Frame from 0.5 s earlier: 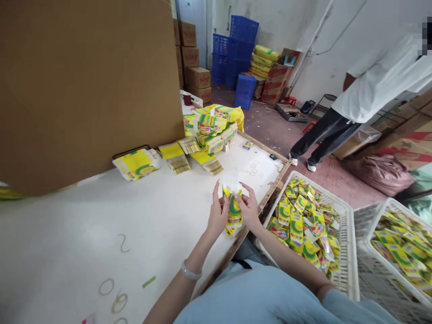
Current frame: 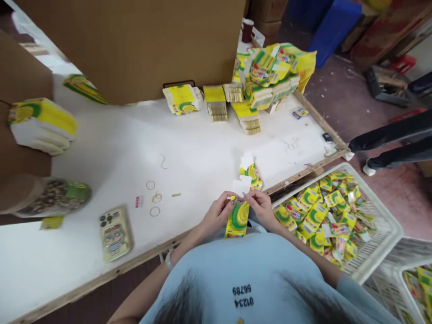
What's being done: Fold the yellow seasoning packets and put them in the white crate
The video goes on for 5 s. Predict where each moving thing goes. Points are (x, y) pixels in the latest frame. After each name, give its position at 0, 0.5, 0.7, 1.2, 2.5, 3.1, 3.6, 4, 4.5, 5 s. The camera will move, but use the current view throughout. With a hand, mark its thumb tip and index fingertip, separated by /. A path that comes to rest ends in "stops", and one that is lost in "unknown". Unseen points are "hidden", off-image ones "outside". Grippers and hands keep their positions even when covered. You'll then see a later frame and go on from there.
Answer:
yellow and green packet: (238, 214) (254, 220) (255, 212) (259, 199) hidden hidden hidden hidden hidden hidden
yellow and green packet: (250, 172) (250, 172) (250, 172) (250, 172) (244, 171) (253, 159) (273, 155) (259, 163) (247, 201) (255, 207)
left hand: (236, 199)/(240, 197) (254, 207)/(260, 200) (256, 201)/(259, 191) (259, 184)/(262, 180) (253, 151)/(249, 148) (258, 136)/(260, 139) (271, 161)/(272, 144) (264, 151)/(265, 156) (251, 186)/(251, 180) (257, 183)/(261, 188)
right hand: (246, 195)/(246, 200) (259, 225)/(258, 204) (258, 212)/(257, 195) (261, 196)/(260, 182) (339, 189)/(343, 184) (253, 156)/(257, 147) (280, 145)/(270, 141) (275, 146)/(270, 149) (260, 184)/(257, 184) (263, 201)/(260, 190)

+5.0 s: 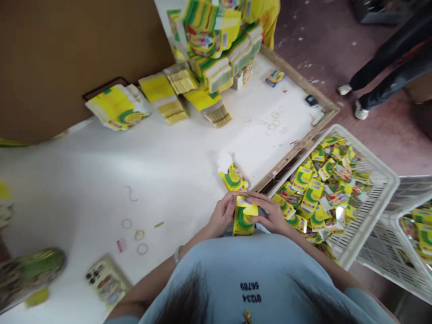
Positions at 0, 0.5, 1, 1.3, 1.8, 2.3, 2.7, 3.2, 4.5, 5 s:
yellow and green packet: (245, 215) (242, 215) (244, 214) (243, 214) (244, 214) (359, 179) hidden hidden hidden hidden
yellow and green packet: (233, 176) (233, 176) (233, 176) (233, 176) (233, 176) (233, 176) (231, 173) (238, 166) (239, 210) (243, 215)
left hand: (237, 200)/(245, 198) (242, 205)/(236, 200) (240, 203)/(235, 198) (241, 203)/(236, 197) (244, 208)/(236, 196) (231, 155)/(223, 148) (222, 151)/(225, 150) (230, 168)/(228, 145) (233, 207)/(229, 186) (235, 202)/(238, 186)
right hand: (249, 217)/(244, 202) (248, 212)/(240, 198) (247, 211)/(237, 195) (245, 211)/(237, 194) (244, 203)/(238, 196) (359, 171)/(378, 168) (261, 169)/(262, 157) (238, 165)/(233, 159) (248, 199)/(246, 191) (250, 203)/(247, 195)

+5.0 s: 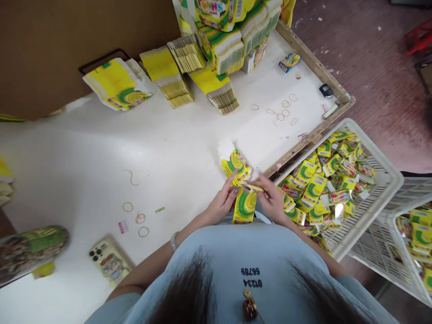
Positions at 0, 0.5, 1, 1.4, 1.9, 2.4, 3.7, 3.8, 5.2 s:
yellow and green packet: (246, 202) (246, 203) (301, 189) hidden hidden hidden hidden hidden hidden
yellow and green packet: (236, 163) (236, 163) (236, 163) (236, 163) (240, 156) (240, 174) (238, 206) (238, 205) (248, 200)
left hand: (238, 190)/(242, 174) (240, 190)/(246, 182) (233, 151)/(226, 135) (227, 140)/(228, 138) (229, 155)/(229, 137) (239, 174)/(242, 168) (233, 191)/(238, 179) (235, 191)/(240, 183) (235, 168)/(235, 161)
right hand: (253, 192)/(251, 184) (248, 201)/(244, 186) (308, 181)/(306, 176) (327, 175)/(345, 166) (238, 155)/(235, 145) (251, 162)/(254, 156) (243, 203)/(238, 189) (242, 203)/(238, 189) (263, 194)/(260, 183)

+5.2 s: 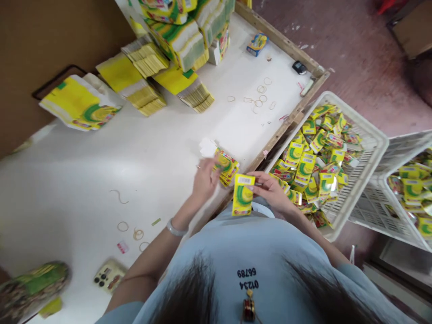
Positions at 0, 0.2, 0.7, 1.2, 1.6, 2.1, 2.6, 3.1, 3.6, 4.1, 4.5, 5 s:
yellow and green packet: (243, 194) (302, 177) hidden hidden hidden hidden hidden hidden hidden hidden hidden hidden
yellow and green packet: (223, 163) (222, 160) (218, 158) (228, 159) (226, 161) (233, 192) (237, 199) (237, 200) (238, 198) (236, 196) hidden hidden
left hand: (221, 166)/(221, 159) (214, 145)/(205, 140) (200, 142)/(203, 154) (217, 161)/(198, 129) (225, 167)/(230, 154) (227, 191)/(222, 174) (224, 186)/(235, 180) (230, 189)/(235, 179) (230, 187)/(235, 176) (222, 175)/(227, 164) (208, 142)/(204, 146) (200, 151)/(203, 165)
right hand: (253, 186)/(249, 175) (302, 179)/(300, 168) (221, 161)/(223, 141) (227, 145)/(227, 135) (231, 148)/(226, 147) (235, 179)/(233, 175) (239, 199)/(234, 187) (238, 196)/(229, 183) (238, 199)/(229, 182) (244, 185)/(237, 174) (313, 151)/(333, 133) (211, 158)/(209, 147)

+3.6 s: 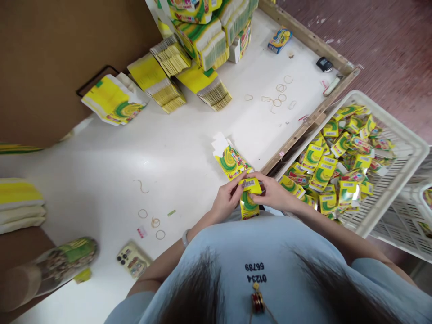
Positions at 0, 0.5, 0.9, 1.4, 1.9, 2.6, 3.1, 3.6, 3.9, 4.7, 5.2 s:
yellow and green packet: (230, 160) (230, 160) (230, 158) (230, 158) (238, 159) (239, 191) (240, 197) (239, 199) (240, 198) (261, 184) hidden
left hand: (243, 186)/(249, 175) (236, 173)/(240, 162) (222, 139)/(219, 143) (217, 147)/(218, 162) (244, 179)/(238, 153) (232, 186)/(227, 168) (235, 184)/(238, 182) (235, 186)/(239, 182) (236, 183)/(237, 179) (234, 165)/(230, 155) (224, 143)/(225, 144)
right hand: (251, 198)/(242, 181) (258, 184)/(251, 172) (335, 154)/(361, 135) (226, 155)/(225, 145) (243, 158)/(236, 150) (245, 181)/(247, 178) (248, 179)/(246, 185) (243, 198)/(238, 181) (241, 194)/(234, 177) (266, 171)/(261, 163) (296, 151)/(303, 138)

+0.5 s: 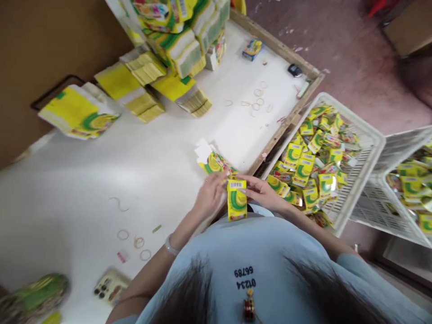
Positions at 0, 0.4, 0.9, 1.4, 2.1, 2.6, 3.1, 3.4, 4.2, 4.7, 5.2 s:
yellow and green packet: (213, 163) (216, 164) (214, 165) (220, 167) (226, 198) (227, 204) (226, 206) (226, 204) (247, 188) hidden hidden
yellow and green packet: hidden hidden hidden hidden (207, 170) (207, 170) (207, 170) (207, 170) (207, 170) (219, 170) (205, 168)
left hand: (222, 179)/(227, 168) (207, 146)/(204, 150) (200, 156)/(203, 169) (230, 185)/(222, 159) (220, 193)/(214, 174) (222, 190)/(226, 187) (223, 192)/(227, 188) (223, 190)/(224, 185) (220, 171)/(216, 161) (209, 149)/(211, 150) (196, 154)/(203, 142)
right hand: (245, 188)/(237, 177) (312, 152)/(331, 134) (211, 162)/(209, 152) (227, 164)/(220, 157) (233, 186)/(234, 183) (234, 184)/(233, 190) (232, 204)/(226, 187) (230, 200)/(221, 183) (252, 174)/(247, 166) (278, 152)/(283, 139) (217, 163)/(217, 156)

